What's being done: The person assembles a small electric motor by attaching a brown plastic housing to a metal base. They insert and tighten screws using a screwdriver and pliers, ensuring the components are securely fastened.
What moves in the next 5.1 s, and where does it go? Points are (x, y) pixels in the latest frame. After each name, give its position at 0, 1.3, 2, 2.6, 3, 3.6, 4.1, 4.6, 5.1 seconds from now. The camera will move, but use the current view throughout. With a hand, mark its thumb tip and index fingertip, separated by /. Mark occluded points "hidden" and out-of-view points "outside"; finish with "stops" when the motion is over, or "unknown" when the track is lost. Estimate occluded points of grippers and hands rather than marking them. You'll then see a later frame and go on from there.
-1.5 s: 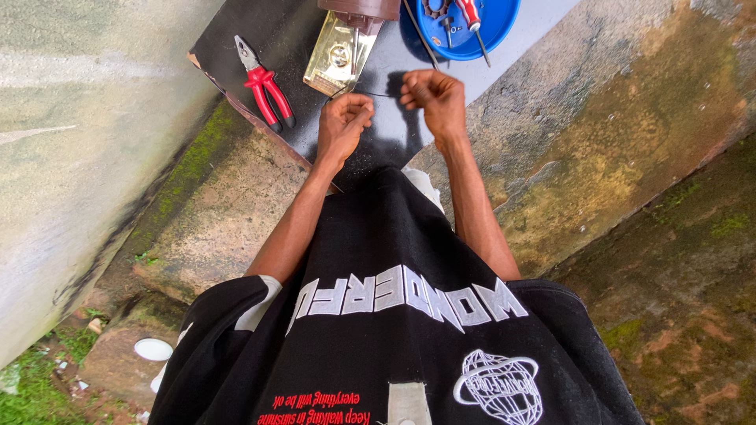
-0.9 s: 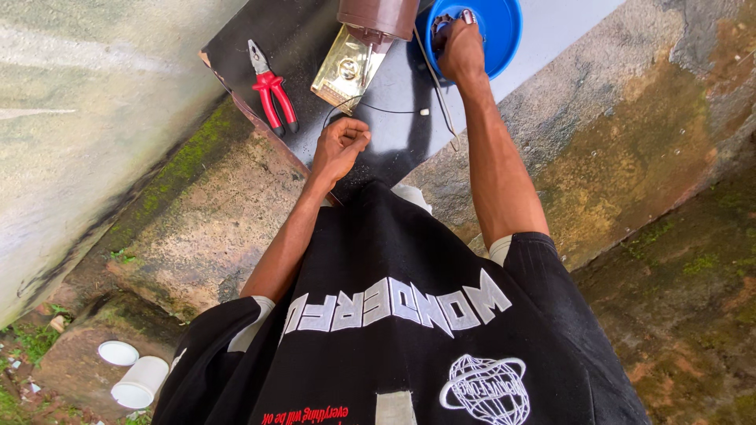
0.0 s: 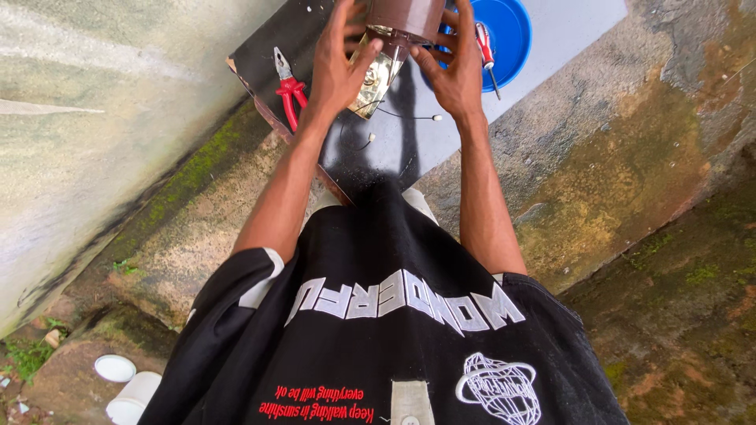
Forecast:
brown fan motor on gold base: (398, 35) (399, 78) (398, 80) (398, 73) (397, 60) (396, 52) (390, 55) (397, 82) (405, 91)
left hand: (377, 44)/outside (373, 26)/(375, 11) (369, 26)/(375, 16) (376, 36)/(376, 12) (373, 46)/(357, 1) (376, 55)/(360, 14) (392, 67)/(381, 19) (400, 75)/(389, 38) (405, 99)/(394, 70)
right hand: (412, 52)/outside (443, 29)/(426, 25) (443, 32)/(433, 17) (428, 30)/(437, 16) (422, 43)/(445, 8) (413, 59)/(441, 21) (400, 70)/(436, 18) (409, 68)/(432, 21) (413, 78)/(432, 30)

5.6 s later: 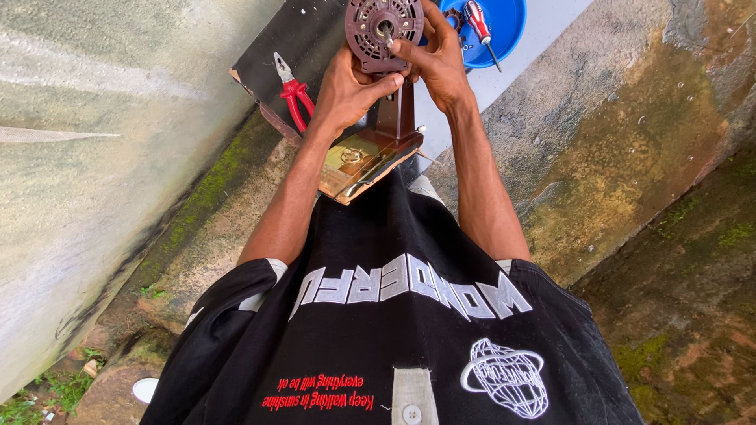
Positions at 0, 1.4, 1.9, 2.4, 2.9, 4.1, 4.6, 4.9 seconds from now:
brown fan motor on gold base: (387, 65) (362, 70) (371, 74) (372, 82) (378, 83) (380, 81) (391, 41) (369, 41)
left hand: (397, 79)/(377, 42) outside outside outside/(384, 2) outside/(378, 3) (341, 5)/(355, 21) (326, 7)/(361, 9) (345, 10)/(306, 4)
right hand: (394, 48)/outside (409, 75)/(394, 16) outside/(420, 9) outside/(431, 6) outside/(441, 3) outside/(425, 10) outside outside

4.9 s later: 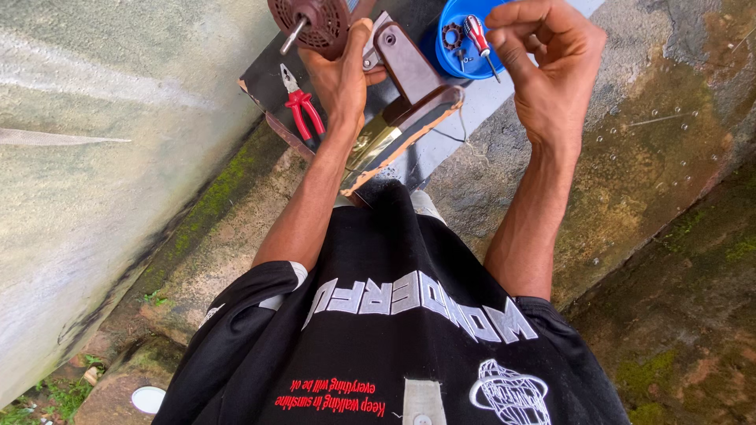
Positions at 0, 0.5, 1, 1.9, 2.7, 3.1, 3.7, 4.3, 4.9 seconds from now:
brown fan motor on gold base: (384, 61) (372, 50) (366, 45) (358, 47) (377, 62) (402, 66) (459, 97) (460, 106) (451, 109)
left hand: (363, 33)/(325, 25) (383, 20)/(324, 2) (392, 29)/(327, 11) (388, 35)/(328, 21) (398, 45)/(340, 24) (432, 58)/(377, 31) (440, 120)/(420, 67) (436, 134)/(431, 106) (417, 111)/(427, 101)
right hand: (491, 22)/(494, 18) (470, 368)/(435, 330) (577, 253)/(516, 234) (422, 195)/(446, 207) (412, 139)/(422, 113) (412, 46)/outside (533, 37)/(501, 8) (542, 47)/(511, 22) (543, 47)/(503, 33)

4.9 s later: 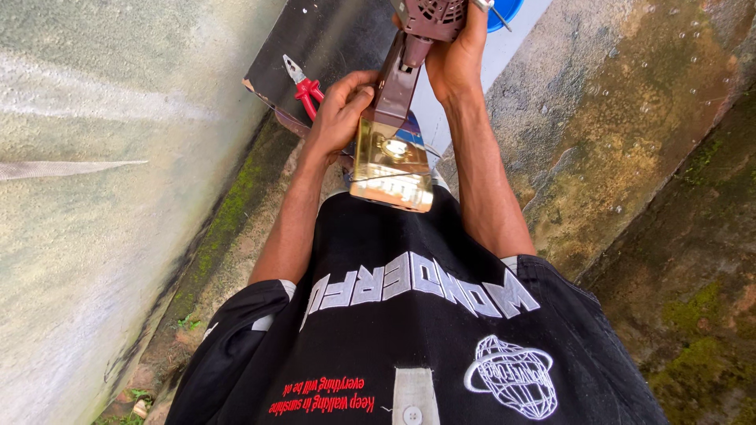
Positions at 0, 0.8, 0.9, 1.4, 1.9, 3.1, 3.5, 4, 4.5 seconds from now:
brown fan motor on gold base: (402, 80) (436, 74) (434, 67) (438, 81) (437, 82) (347, 27) (362, 41) (366, 15) (373, 21)
metal bolt with brown knob: (436, 8) (436, 8) (436, 8) (436, 8) (436, 8) (436, 8) (436, 8) outside (489, 17)
left hand: (369, 90)/(380, 77) (379, 79)/(384, 59) (382, 90)/(382, 60) (395, 130)/(396, 72) (416, 94)/(406, 45) (370, 49)/(358, 38) (383, 62)/(372, 37) (385, 47)/(357, 28) (460, 57)/(448, 52)
right hand: outside (548, 17)/(507, 4) (543, 28)/outside (551, 39)/outside (539, 26)/(495, 6) (470, 20)/(474, 2) (458, 2)/outside (449, 14)/(444, 1) (470, 30)/(476, 13)

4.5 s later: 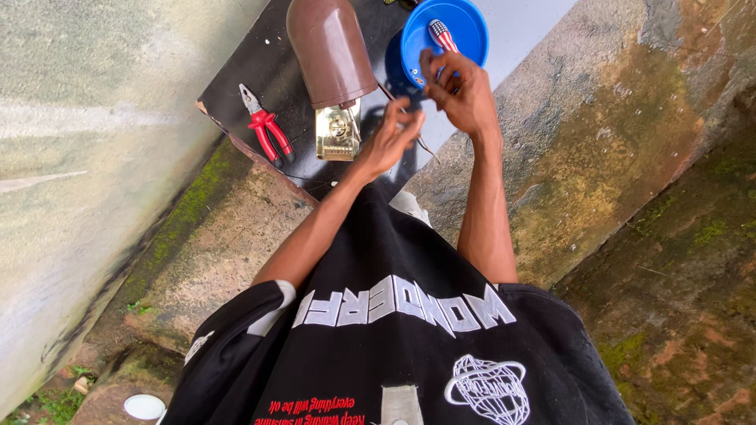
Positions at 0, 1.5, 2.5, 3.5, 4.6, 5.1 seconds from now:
brown fan motor on gold base: (333, 68) (293, 85) (262, 77) (245, 74) (247, 68) (244, 65)
metal bolt with brown knob: (444, 80) (339, 90) (302, 73) (291, 75) (286, 76) (302, 79)
left hand: (416, 113)/(407, 102) (316, 102)/(299, 96) (273, 82)/(279, 83) (265, 74)/(278, 78) (272, 76)/(271, 69) (268, 73)/(268, 67)
right hand: (425, 90)/(431, 76) (334, 92)/(330, 79) (307, 79)/(308, 66) (303, 80)/(304, 68) (288, 82)/(291, 71) (295, 77)/(295, 59)

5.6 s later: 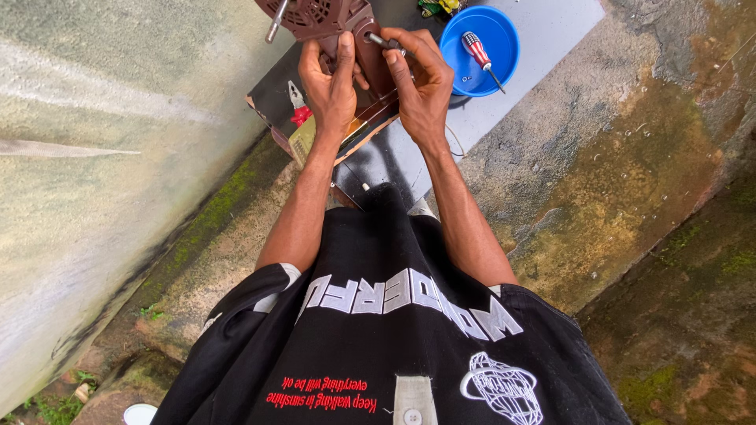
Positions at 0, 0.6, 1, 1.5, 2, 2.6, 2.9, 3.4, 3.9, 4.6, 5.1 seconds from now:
brown fan motor on gold base: (340, 35) (357, 56) (361, 64) (371, 73) (370, 76) (364, 76) (357, 75) (352, 74) (349, 74) (356, 75) (357, 74)
metal bolt with brown knob: (385, 44) (416, 49) (404, 51) (405, 65) (408, 75) (403, 78) (393, 60) (385, 68) (383, 72) (391, 72) (397, 71)
left hand: (346, 43)/(348, 44) (352, 51)/(355, 54) (367, 69)/(369, 70) (372, 80)/(374, 81) (371, 81)/(372, 84) (366, 77)/(372, 83) (358, 77)/(363, 66) (338, 56)/(343, 59) (346, 68)/(350, 62) (354, 77)/(359, 72) (359, 77)/(362, 74)
right hand: (387, 54)/(386, 34) (420, 53)/(418, 46) (388, 70)/(386, 48) (397, 67)/(389, 64) (394, 67)/(387, 63) (374, 83)/(389, 66) (364, 107)/(382, 62) (365, 121)/(375, 76) (356, 115)/(372, 76) (363, 110)/(379, 79) (363, 110)/(378, 76)

